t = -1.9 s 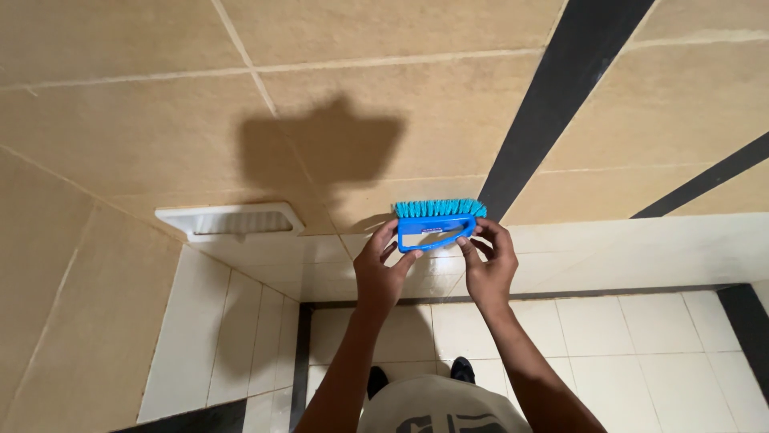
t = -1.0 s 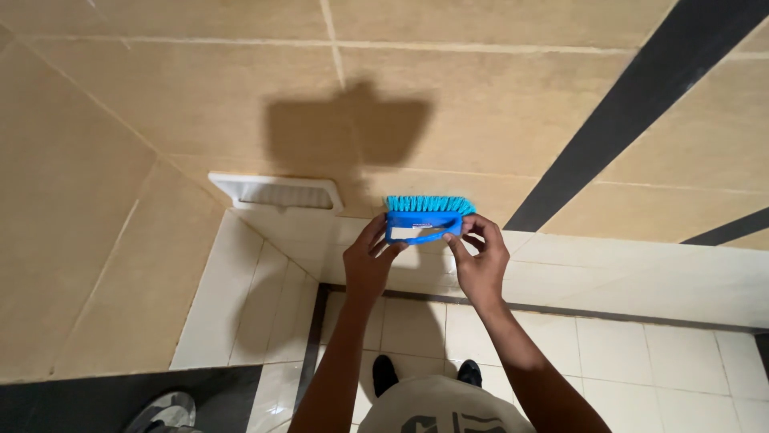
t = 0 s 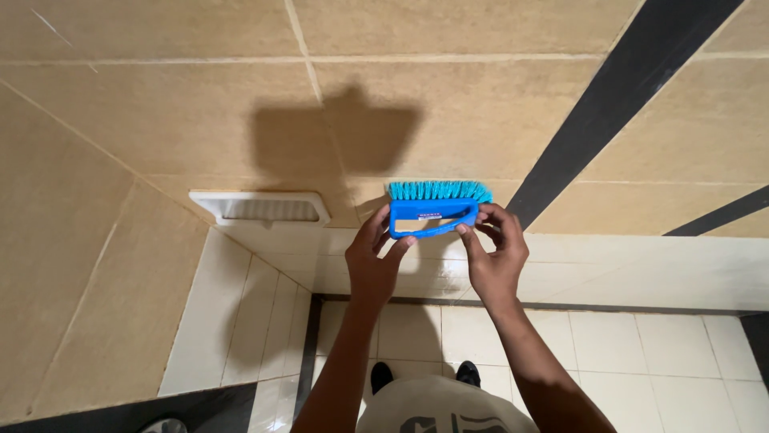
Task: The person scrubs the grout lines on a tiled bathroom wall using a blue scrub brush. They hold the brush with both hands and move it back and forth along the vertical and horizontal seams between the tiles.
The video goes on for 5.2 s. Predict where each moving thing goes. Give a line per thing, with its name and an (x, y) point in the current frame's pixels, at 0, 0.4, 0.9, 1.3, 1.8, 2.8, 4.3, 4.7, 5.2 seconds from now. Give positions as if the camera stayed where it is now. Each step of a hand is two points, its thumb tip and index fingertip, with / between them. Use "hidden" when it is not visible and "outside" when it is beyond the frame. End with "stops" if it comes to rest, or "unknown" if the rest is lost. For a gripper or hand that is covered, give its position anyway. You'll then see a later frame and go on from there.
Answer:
blue scrub brush: (436, 207) (435, 215) (439, 199) (447, 191) (436, 202) (416, 227) (432, 231) (419, 233) (414, 229)
left hand: (412, 239)/(390, 204) (414, 244)/(393, 210) (417, 229)/(393, 194) (422, 225)/(393, 189) (414, 232)/(390, 196) (397, 253)/(375, 225) (415, 257)/(393, 225) (402, 258)/(382, 227) (398, 252)/(378, 221)
right hand: (461, 225)/(479, 207) (458, 233)/(475, 216) (455, 225)/(481, 193) (471, 218)/(497, 184) (461, 222)/(480, 194) (432, 253)/(451, 228) (449, 249)/(466, 228) (437, 250)/(454, 229) (437, 247)/(450, 226)

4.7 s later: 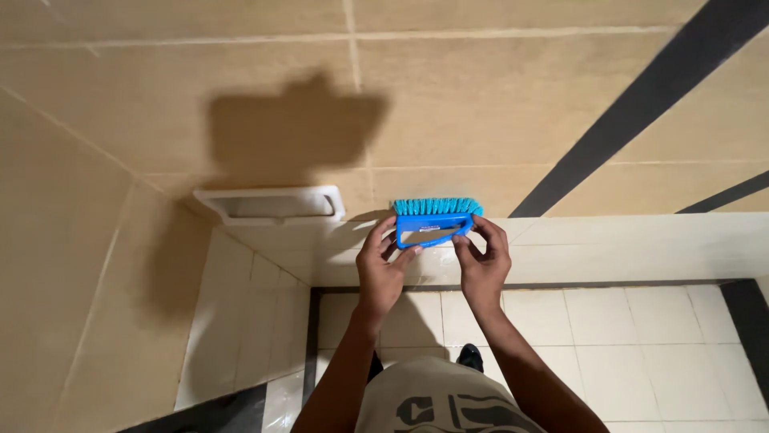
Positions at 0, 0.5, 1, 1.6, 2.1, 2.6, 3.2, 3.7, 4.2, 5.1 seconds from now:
blue scrub brush: (436, 221) (431, 218) (437, 219) (432, 217) (420, 218) (425, 202) (434, 202) (435, 213) (440, 197) (440, 210)
left hand: (419, 249)/(397, 217) (415, 243)/(392, 211) (423, 243)/(399, 213) (418, 242)/(394, 211) (405, 243)/(381, 215) (407, 230)/(379, 198) (417, 230)/(390, 195) (421, 238)/(393, 207) (424, 225)/(392, 191) (424, 237)/(394, 204)
right hand: (456, 239)/(472, 216) (455, 236)/(467, 213) (465, 232)/(473, 214) (462, 228)/(468, 212) (452, 232)/(456, 214) (458, 219)/(467, 197) (454, 218)/(474, 192) (453, 228)/(473, 203) (462, 216)/(484, 187) (455, 228)/(480, 199)

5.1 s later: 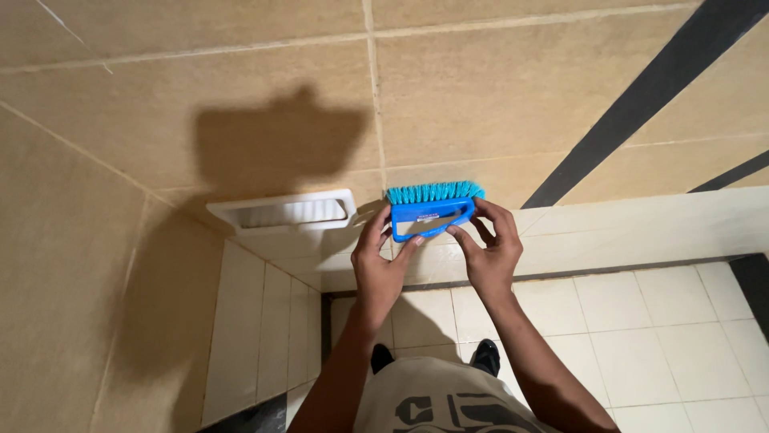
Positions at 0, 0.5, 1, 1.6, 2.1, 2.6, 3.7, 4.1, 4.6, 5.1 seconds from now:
blue scrub brush: (434, 209) (435, 200) (441, 190) (445, 191) (451, 189) (440, 187) (428, 183) (434, 190) (428, 195) (438, 191)
left hand: (419, 238)/(388, 205) (419, 231)/(386, 195) (423, 222)/(387, 184) (428, 223)/(391, 188) (431, 221)/(393, 181) (423, 221)/(383, 182) (406, 220)/(366, 179) (413, 224)/(376, 184) (410, 228)/(375, 191) (419, 224)/(381, 185)
right hand: (450, 228)/(474, 197) (453, 221)/(479, 190) (460, 213)/(489, 178) (466, 212)/(493, 179) (472, 211)/(503, 176) (462, 208)/(489, 174) (457, 204)/(479, 171) (462, 209)/(483, 178) (455, 213)/(475, 183) (463, 212)/(488, 178)

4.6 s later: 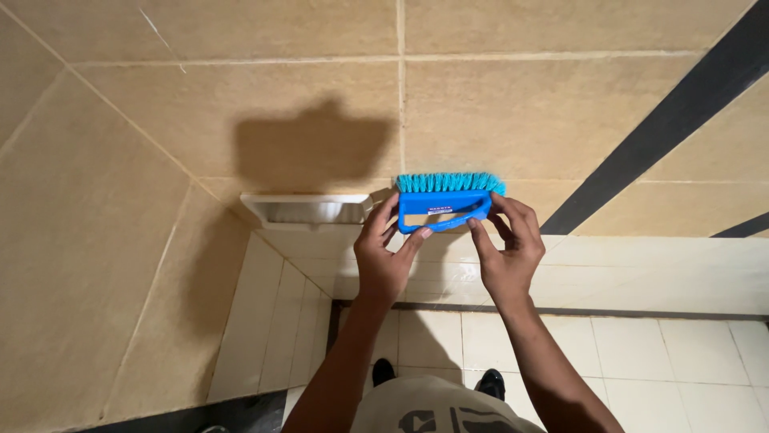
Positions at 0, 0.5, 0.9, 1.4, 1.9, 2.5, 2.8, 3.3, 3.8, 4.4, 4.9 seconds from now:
blue scrub brush: (447, 201) (457, 196) (451, 195) (455, 189) (460, 189) (461, 191) (460, 191) (445, 193) (457, 194) (456, 202) (455, 205)
left hand: (428, 230)/(399, 193) (436, 226)/(404, 187) (431, 225)/(402, 189) (434, 218)/(404, 180) (441, 218)/(410, 178) (443, 221)/(414, 179) (442, 221)/(410, 180) (426, 223)/(394, 184) (437, 224)/(406, 183) (438, 230)/(408, 192) (436, 234)/(406, 195)
right hand: (472, 220)/(492, 192) (479, 218)/(505, 187) (471, 217)/(495, 187) (478, 210)/(502, 180) (484, 210)/(509, 180) (485, 211)/(508, 183) (484, 211)/(508, 183) (468, 213)/(491, 184) (481, 216)/(504, 187) (479, 220)/(500, 193) (477, 225)/(497, 198)

